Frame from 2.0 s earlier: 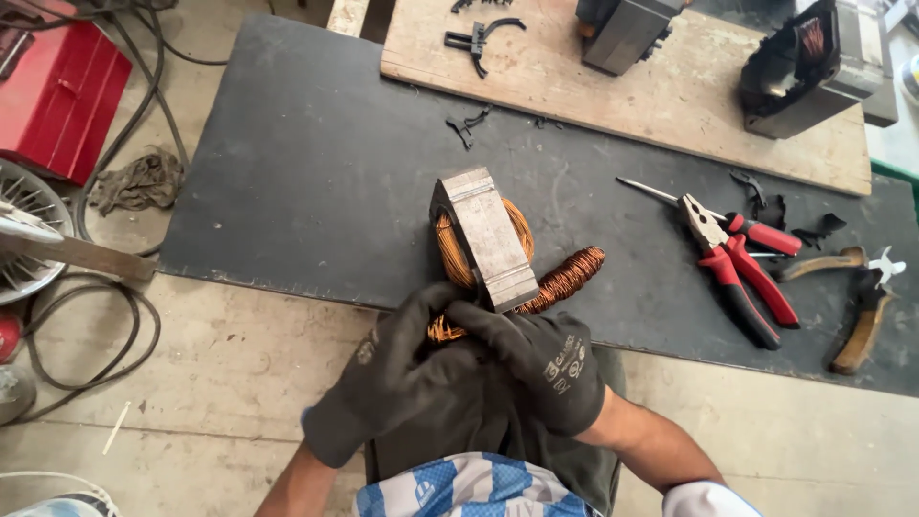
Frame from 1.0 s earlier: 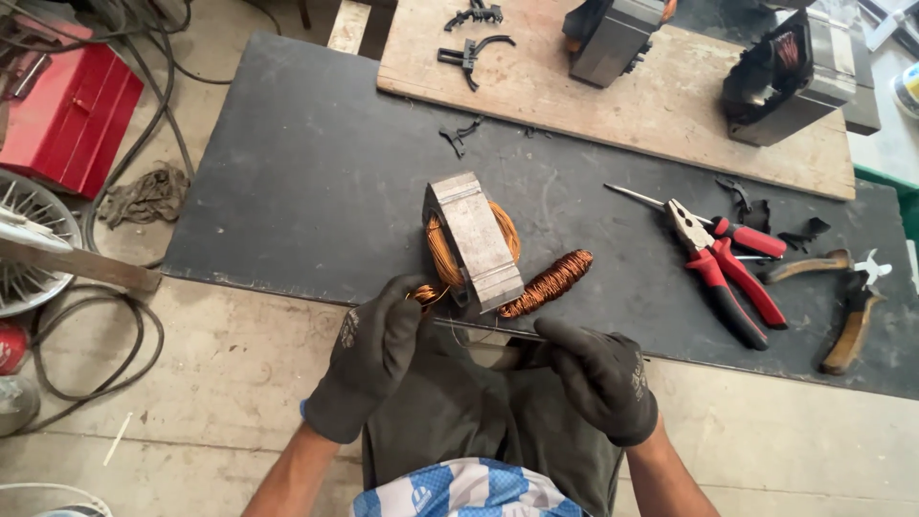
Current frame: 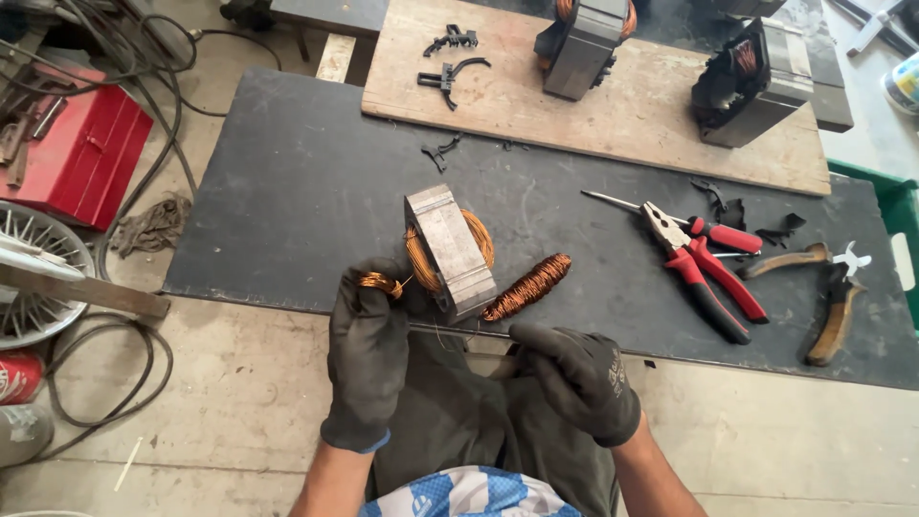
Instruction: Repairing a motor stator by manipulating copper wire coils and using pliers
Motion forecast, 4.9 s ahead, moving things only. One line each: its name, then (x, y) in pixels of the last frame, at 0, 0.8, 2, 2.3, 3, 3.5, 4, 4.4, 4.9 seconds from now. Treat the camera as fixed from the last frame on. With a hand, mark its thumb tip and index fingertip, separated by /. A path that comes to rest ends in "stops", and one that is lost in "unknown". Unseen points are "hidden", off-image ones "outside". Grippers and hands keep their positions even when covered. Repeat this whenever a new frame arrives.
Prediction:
long dark copper wire bundle: (528, 287) (528, 287) (528, 287) (528, 287) (528, 287) (528, 287) (521, 299) (542, 273) (511, 269)
small bright copper wire coil: (379, 283) (405, 274) hidden hidden hidden hidden hidden hidden hidden
left hand: (375, 284)/(387, 269) (391, 273)/(396, 263) (401, 246)/(416, 231) (407, 237)/(423, 238) (418, 237)/(430, 235) (401, 275)/(401, 238) (450, 357)/(419, 320) (427, 321)/(423, 323) (415, 336)/(417, 330)
right hand: (536, 354)/(517, 328) (544, 356)/(527, 330) (546, 356)/(530, 328) (551, 353)/(536, 326) (550, 347)/(534, 324) (556, 348)/(545, 325) (530, 306)/(524, 268) (548, 281)/(555, 244) (533, 286)/(514, 262)

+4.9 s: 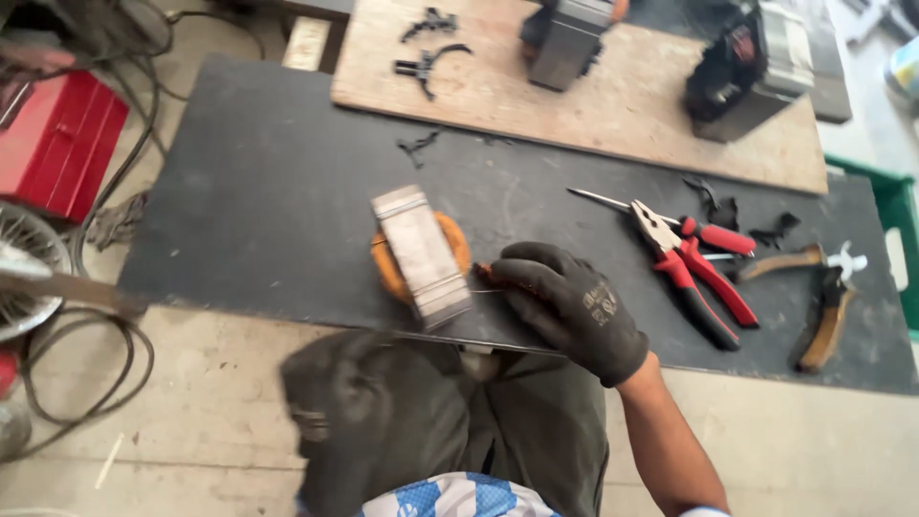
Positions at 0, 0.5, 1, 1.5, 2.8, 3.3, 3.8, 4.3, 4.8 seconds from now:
long dark copper wire bundle: (491, 270) (512, 225) (494, 209) (481, 208) hidden (496, 214) (497, 208) (497, 210) (501, 191)
left hand: (389, 340)/(390, 333) (470, 345)/(469, 341) (437, 356)/(428, 337) (432, 318)/(427, 313) (428, 296)/(405, 307) (398, 297)/(407, 316) (414, 300)/(406, 306) (433, 287)/(421, 318) (443, 282)/(452, 302)
right hand: (513, 290)/(493, 264) (535, 258)/(495, 229) (517, 238)/(488, 230) (494, 230)/(480, 231) (519, 260)/(496, 241) (530, 232)/(498, 232) (526, 225)/(498, 223) (527, 224)/(495, 221) (538, 204)/(500, 200)

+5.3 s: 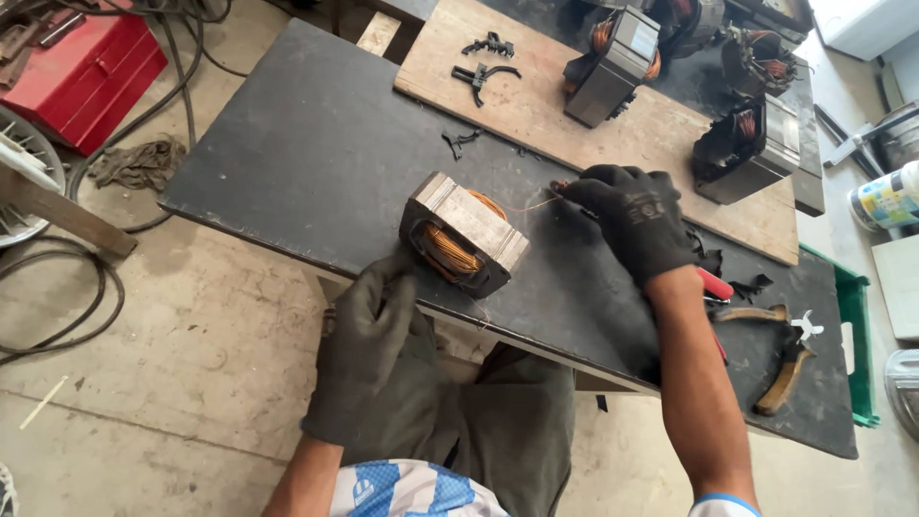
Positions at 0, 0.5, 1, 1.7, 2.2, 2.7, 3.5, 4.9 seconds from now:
long dark copper wire bundle: (563, 188) (579, 215) stops
left hand: (396, 277)/(399, 257) (409, 298)/(412, 324) (420, 297)/(432, 308) (413, 261)/(417, 278) (436, 262)/(438, 278) (437, 261)/(428, 268) (451, 281)/(457, 309) (451, 271)/(447, 284)
right hand: (586, 207)/(562, 190) (512, 243)/(491, 210) (503, 228)/(497, 236) (500, 230)/(497, 235) (487, 217)/(477, 217) (496, 223)/(466, 216) (500, 235)/(497, 246) (493, 225)/(473, 231)

